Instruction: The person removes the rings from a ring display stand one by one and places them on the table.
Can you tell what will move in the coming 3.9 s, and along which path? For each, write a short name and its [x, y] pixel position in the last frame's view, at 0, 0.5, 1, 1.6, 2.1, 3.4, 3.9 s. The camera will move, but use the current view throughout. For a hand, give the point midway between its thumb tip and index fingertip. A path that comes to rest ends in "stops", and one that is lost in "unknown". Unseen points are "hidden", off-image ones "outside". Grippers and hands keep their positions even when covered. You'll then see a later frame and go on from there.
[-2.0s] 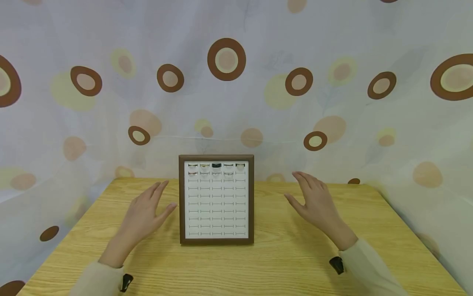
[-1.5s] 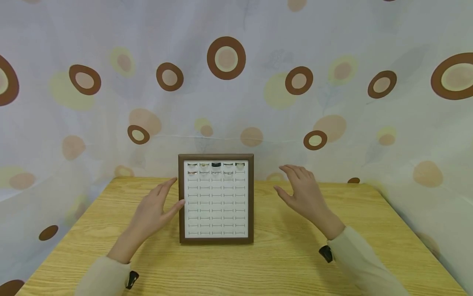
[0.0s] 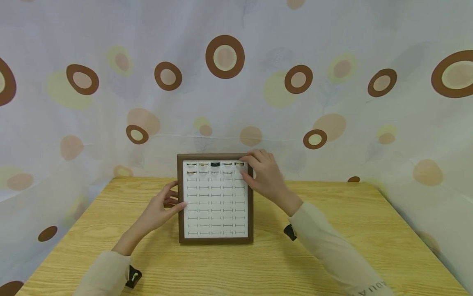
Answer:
wide gold-toned ring: [239, 164] [239, 165] [238, 164] [238, 165] [238, 165] [269, 179] [273, 200]
right hand: [246, 165] [244, 164] [244, 164] [244, 164] [245, 165] [274, 183] [278, 200]

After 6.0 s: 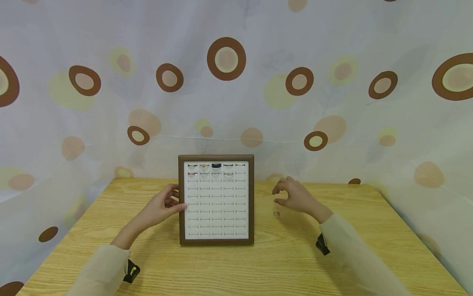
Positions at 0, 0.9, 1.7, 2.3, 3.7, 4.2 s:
right hand: [277, 197] [264, 179] [241, 175] [236, 174] stops

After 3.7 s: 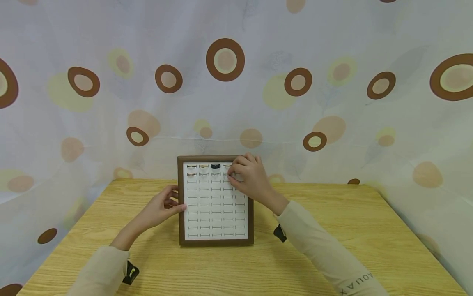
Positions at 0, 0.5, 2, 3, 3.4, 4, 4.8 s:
thin silver ring: [228, 174] [228, 175] [261, 186] [271, 223] stops
right hand: [234, 175] [235, 175] [267, 187] [276, 220] [277, 223] [277, 224] [276, 207]

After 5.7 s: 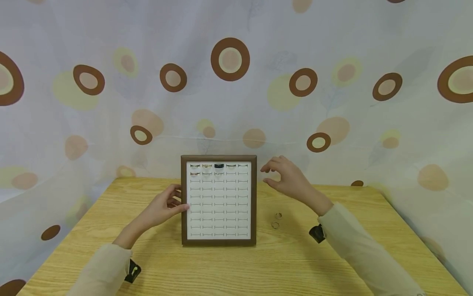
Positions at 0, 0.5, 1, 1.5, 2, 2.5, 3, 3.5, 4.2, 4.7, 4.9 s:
thin dark metal ring: [231, 166] [231, 166] [231, 166] [231, 166] [231, 166] [231, 166] [231, 166] [231, 166] [231, 166] [243, 168] [254, 171]
right hand: [267, 175] [252, 170] [240, 167] [239, 167] [239, 165] [239, 165] [239, 166] [240, 166] [240, 167] [251, 168] [261, 172]

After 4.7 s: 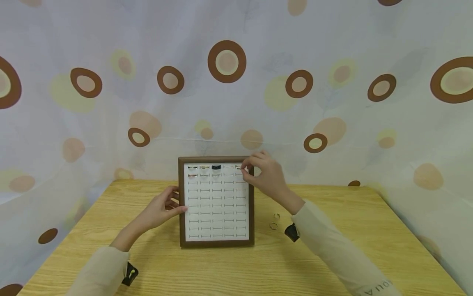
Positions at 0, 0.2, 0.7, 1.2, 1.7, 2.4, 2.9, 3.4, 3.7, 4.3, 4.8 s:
thin dark metal ring: [240, 169] [251, 172] [273, 190] [283, 211] [286, 218] stops
right hand: [248, 169] [259, 172] [279, 191] [289, 211] [290, 218] [288, 212] [279, 191] [265, 178] [253, 173] [230, 169] [225, 167]

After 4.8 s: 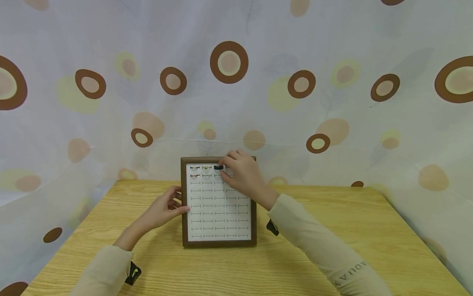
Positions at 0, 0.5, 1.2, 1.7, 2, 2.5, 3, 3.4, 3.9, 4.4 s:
wide black ring: [219, 167] [218, 167] [219, 168] [218, 168] [218, 168] [218, 168] [218, 166] [220, 169] [242, 171] [269, 190]
right hand: [227, 167] [226, 167] [226, 167] [227, 167] [227, 167] [227, 168] [226, 169] [228, 173] [248, 175] [274, 194]

